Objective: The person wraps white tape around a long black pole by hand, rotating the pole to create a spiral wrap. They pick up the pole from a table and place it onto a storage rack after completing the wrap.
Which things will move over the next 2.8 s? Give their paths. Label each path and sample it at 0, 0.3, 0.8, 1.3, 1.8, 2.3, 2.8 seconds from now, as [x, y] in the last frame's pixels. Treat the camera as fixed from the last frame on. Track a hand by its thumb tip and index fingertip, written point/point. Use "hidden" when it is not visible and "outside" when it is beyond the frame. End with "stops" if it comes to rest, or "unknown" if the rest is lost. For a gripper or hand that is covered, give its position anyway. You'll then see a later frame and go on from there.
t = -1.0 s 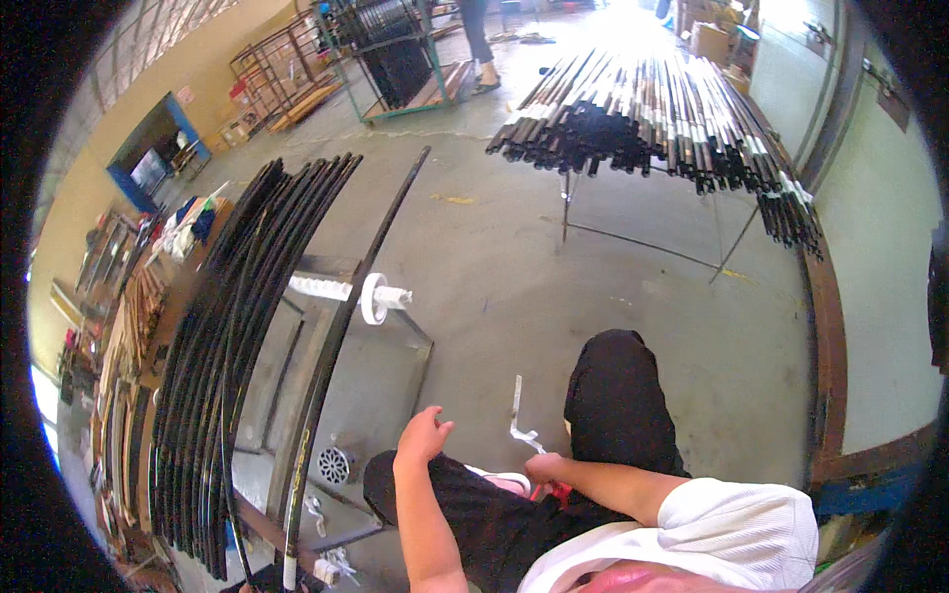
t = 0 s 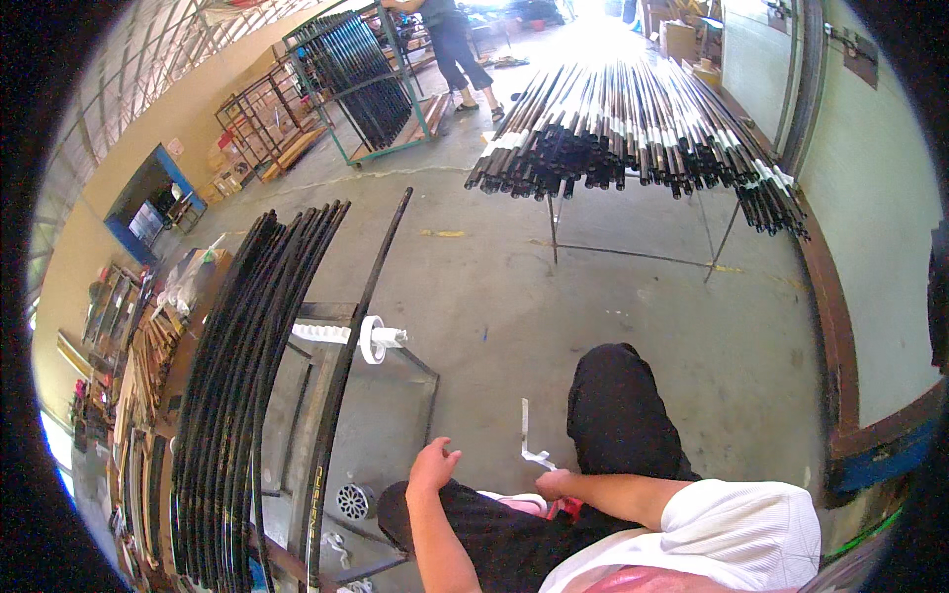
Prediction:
left hand: [458, 455]/[445, 442] [457, 456]/[444, 442] [461, 456]/[448, 442] [462, 457]/[450, 444] [456, 458]/[441, 442] [469, 489]/[455, 468] [465, 469]/[459, 450]
right hand: [550, 496]/[545, 495] [549, 497]/[546, 495] [546, 495]/[546, 494] [548, 497]/[546, 496] [545, 488]/[545, 486] [578, 394]/[562, 375] [586, 399]/[563, 391]

